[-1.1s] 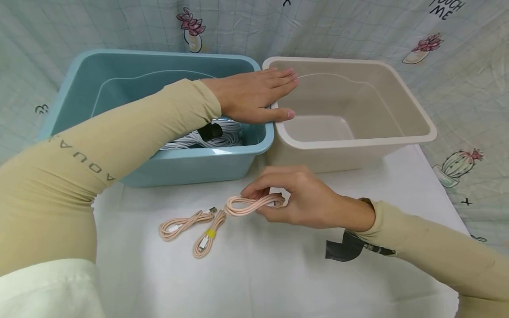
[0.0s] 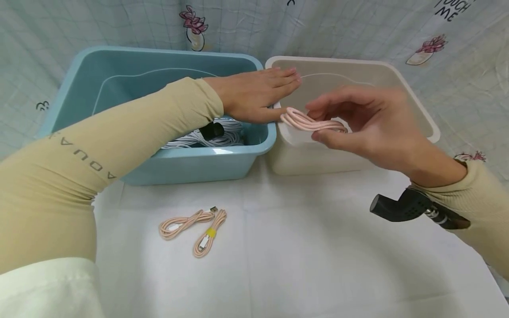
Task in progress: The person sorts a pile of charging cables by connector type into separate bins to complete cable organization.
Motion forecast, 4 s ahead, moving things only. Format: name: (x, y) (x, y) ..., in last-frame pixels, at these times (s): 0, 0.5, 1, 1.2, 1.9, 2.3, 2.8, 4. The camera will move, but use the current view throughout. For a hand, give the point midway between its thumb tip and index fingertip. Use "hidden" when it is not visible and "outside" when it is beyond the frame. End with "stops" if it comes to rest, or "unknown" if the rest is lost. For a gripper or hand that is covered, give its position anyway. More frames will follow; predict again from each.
coiled pink cable: (313, 124) (342, 85) (349, 66) (348, 64) (336, 64) (332, 69) (329, 79) (304, 133)
right hand: (315, 124) (342, 87) (349, 69) (348, 65) (336, 68) (331, 72) (331, 73) (328, 67)

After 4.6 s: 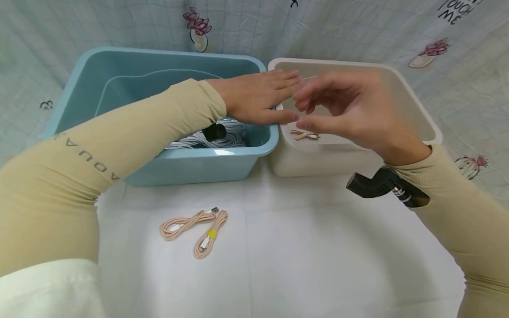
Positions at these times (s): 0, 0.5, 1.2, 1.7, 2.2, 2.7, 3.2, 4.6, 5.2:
coiled pink cable with yellow band: (212, 234) (212, 234) (212, 234) (212, 234) (213, 233) (214, 234) (217, 238) (234, 219) (248, 211)

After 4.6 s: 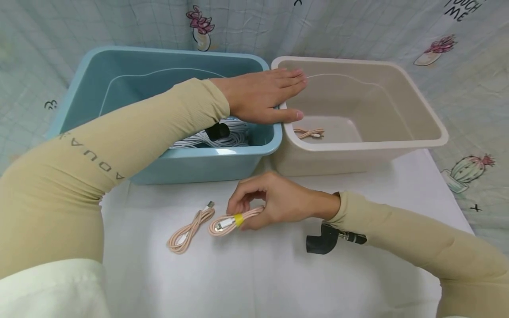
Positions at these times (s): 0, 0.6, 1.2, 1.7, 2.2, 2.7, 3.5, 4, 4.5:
coiled pink cable with yellow band: (238, 219) (253, 212) (282, 187) (303, 161) (332, 128) (348, 98) (353, 77) (349, 67) (344, 62)
right hand: (235, 223) (250, 215) (282, 191) (304, 163) (332, 128) (345, 100) (352, 78) (348, 67) (345, 65)

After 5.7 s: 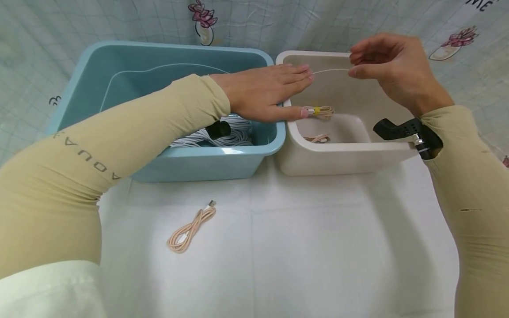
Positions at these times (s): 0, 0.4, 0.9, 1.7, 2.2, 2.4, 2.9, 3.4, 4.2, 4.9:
right hand: (352, 63) (352, 60) (348, 59) (330, 83) (312, 115) (307, 127) (280, 171) (239, 213) (196, 236) (194, 229)

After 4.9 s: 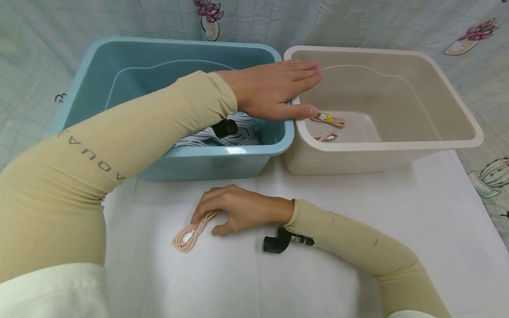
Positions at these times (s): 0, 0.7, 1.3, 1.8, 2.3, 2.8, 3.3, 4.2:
coiled pink cable: (196, 229) (198, 231) (199, 231) (198, 232) (202, 237) (203, 239) (206, 239) (222, 230)
right hand: (200, 229) (197, 228) (198, 232) (194, 229) (201, 241) (202, 242) (206, 242) (222, 233)

